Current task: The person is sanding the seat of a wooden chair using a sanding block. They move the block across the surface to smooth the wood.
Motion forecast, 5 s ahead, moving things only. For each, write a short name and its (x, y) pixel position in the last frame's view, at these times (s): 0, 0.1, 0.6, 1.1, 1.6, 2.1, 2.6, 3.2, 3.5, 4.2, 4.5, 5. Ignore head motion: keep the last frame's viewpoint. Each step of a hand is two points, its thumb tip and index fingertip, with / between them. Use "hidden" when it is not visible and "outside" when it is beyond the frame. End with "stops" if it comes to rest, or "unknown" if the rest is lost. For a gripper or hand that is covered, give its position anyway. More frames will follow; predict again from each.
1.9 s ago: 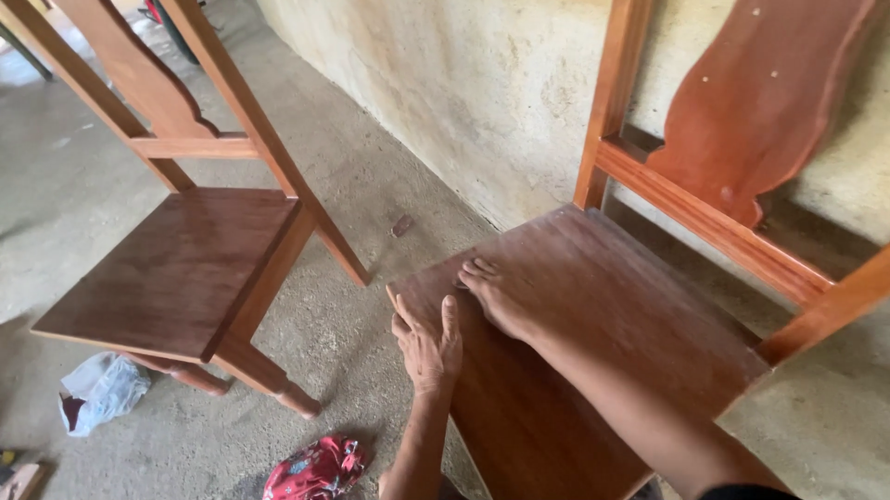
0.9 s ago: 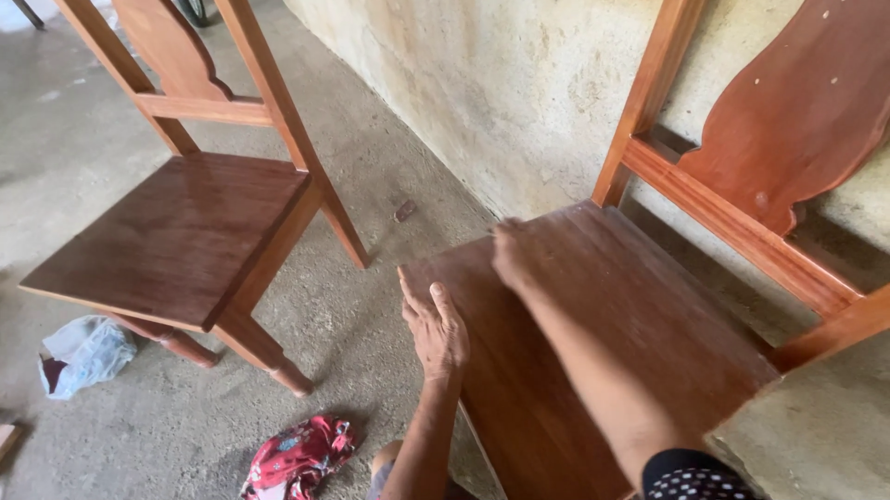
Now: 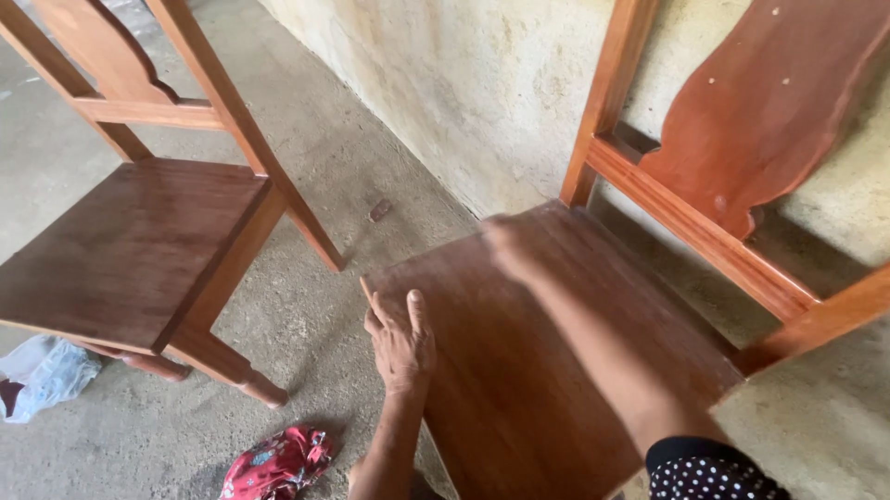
dark gray sanding block: (491, 225) (521, 220) (411, 252) (414, 251) (397, 259) (518, 217) (459, 236) (532, 214) (545, 253) (385, 301) (394, 330) (397, 387)
left hand: (418, 293)/(371, 296) (425, 303)/(369, 298) (434, 314)/(366, 300) (433, 310)/(363, 300) (437, 312)/(367, 303) (434, 310)/(362, 301) (437, 310)/(364, 299) (437, 309)/(364, 300) (439, 311)/(363, 300) (370, 347)/(368, 328) (400, 369)/(379, 343) (414, 394)/(380, 364)
right hand: (486, 229)/(496, 246) (527, 218)/(520, 225) (411, 255)/(399, 260) (408, 250)/(401, 257) (398, 260)/(396, 269) (511, 219)/(512, 225) (463, 245)/(446, 243) (536, 219)/(534, 205) (556, 253)/(549, 242) (399, 303)/(383, 291) (411, 314)/(401, 323) (497, 294)/(497, 276)

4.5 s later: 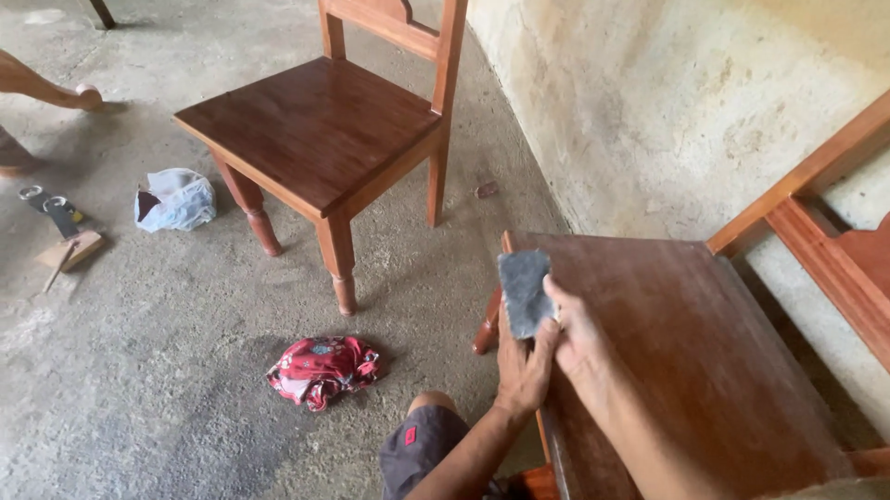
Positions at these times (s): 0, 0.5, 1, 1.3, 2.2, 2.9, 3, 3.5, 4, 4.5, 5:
dark gray sanding block: (526, 292) (527, 337) (518, 302) (511, 251) (521, 236) (541, 400) (538, 370) (520, 364) (520, 355) (522, 338) (517, 323)
left hand: (546, 321)/(519, 294) (544, 348)/(515, 311) (516, 310)/(508, 286) (514, 265)/(507, 246) (517, 228)/(511, 250) (558, 421)/(534, 367) (549, 396)/(521, 341) (533, 367)/(514, 334) (532, 366)/(511, 333) (539, 353)/(510, 311) (532, 335)/(505, 298)
right hand: (549, 285)/(532, 289) (621, 305)/(628, 289) (620, 310)/(625, 292) (619, 308)/(624, 291) (616, 307)/(622, 292) stops

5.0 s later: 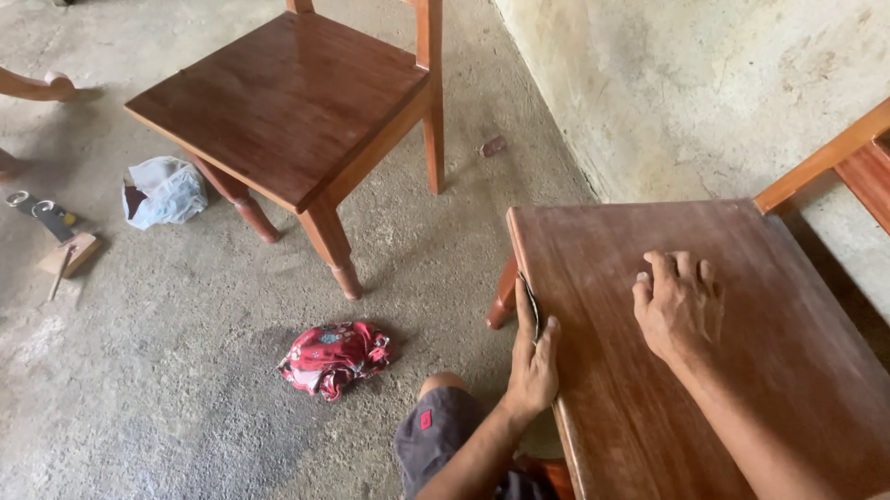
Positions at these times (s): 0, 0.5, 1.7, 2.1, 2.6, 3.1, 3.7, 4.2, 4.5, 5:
dark gray sanding block: (533, 308) (547, 402) (527, 408) (524, 416) (533, 447) (525, 419) (518, 375) (523, 394) (516, 344) (514, 321)
left hand: (551, 322)/(518, 279) (561, 425)/(525, 367) (538, 386)/(550, 391) (530, 387)/(546, 396) (548, 422)/(563, 439) (539, 402)/(553, 419) (524, 356)/(539, 363) (531, 371)/(541, 386) (527, 334)/(539, 347) (517, 311)/(522, 313)

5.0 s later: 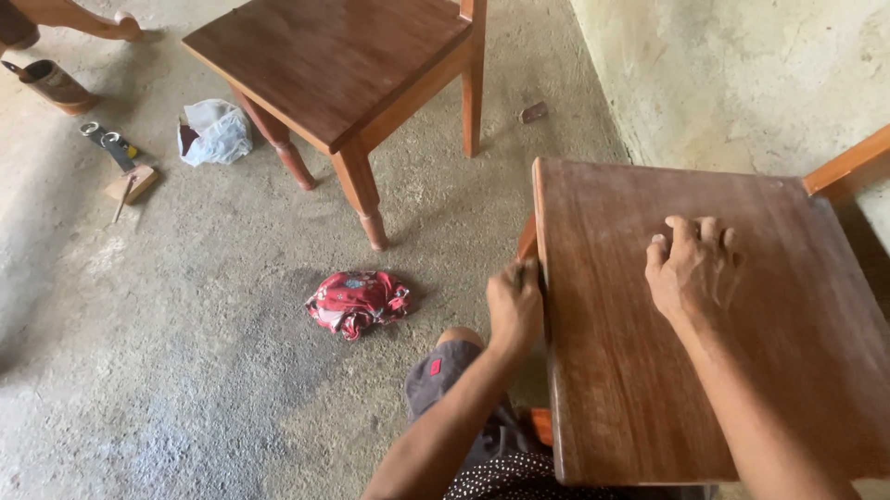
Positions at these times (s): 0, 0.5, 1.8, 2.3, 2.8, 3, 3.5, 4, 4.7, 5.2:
dark gray sanding block: (526, 275) (548, 275) (545, 190) (573, 424) (509, 433) (520, 402) (520, 410) (548, 429) (550, 404) outside
left hand: (529, 265)/(535, 269) (553, 296)/(544, 249) (538, 220)/(548, 190) (577, 471)/(576, 436) outside/(526, 470) (502, 413)/(512, 372) (515, 429)/(526, 378) (542, 425)/(539, 372) (555, 439)/(548, 380) outside
right hand: (658, 241)/(673, 225) (660, 240)/(676, 221) (655, 242)/(670, 230) (641, 255)/(647, 229) (652, 254)/(658, 241) (666, 326)/(677, 303) (679, 341)/(690, 333) (674, 339)/(693, 327) (666, 340)/(683, 326) outside

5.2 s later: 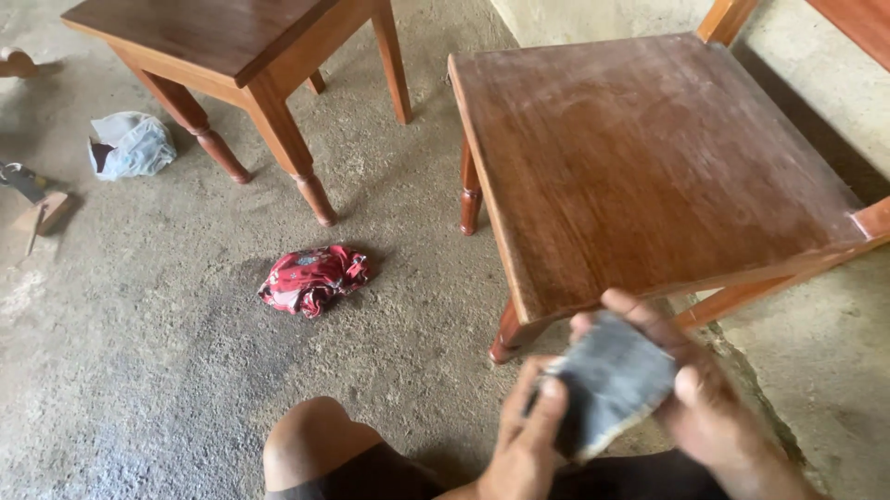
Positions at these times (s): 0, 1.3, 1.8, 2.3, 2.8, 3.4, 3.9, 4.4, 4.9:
dark gray sanding block: (608, 385) (556, 280) (588, 281) (602, 272) (564, 282) (544, 322) (524, 303) (634, 323) (724, 262)
left hand: (555, 379)/(580, 366) (506, 215)/(527, 219) (496, 228)/(515, 234) (498, 217)/(531, 213) (498, 220)/(525, 220) (522, 216)/(510, 201) (506, 217)/(524, 224) (489, 213)/(525, 226) (494, 217)/(520, 215)
right hand: (686, 377)/(620, 303) (539, 355)/(516, 320) (552, 324)/(537, 311) (571, 326)/(555, 310) (524, 330)/(518, 313) (540, 336)/(562, 303) (505, 303)/(532, 300) (619, 298)/(631, 291) (672, 277)/(715, 243)

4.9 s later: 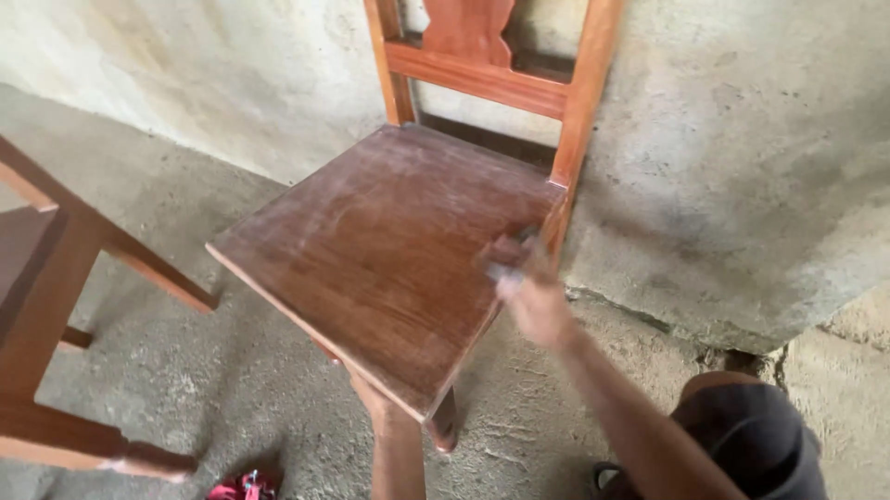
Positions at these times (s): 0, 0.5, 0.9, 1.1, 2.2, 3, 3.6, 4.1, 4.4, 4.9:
dark gray sanding block: (512, 256) (528, 226) (515, 251) (538, 215) (475, 296) (395, 271) (389, 285) (371, 288) (453, 338) (459, 330)
right hand: (495, 286)/(496, 249) (528, 234)/(516, 215) (513, 248)/(518, 214) (531, 231)/(524, 210) (464, 327)/(458, 325) (397, 305)/(388, 299) (388, 320)/(378, 310) (372, 320)/(363, 314) (453, 377)/(435, 367) (465, 366)/(444, 356)

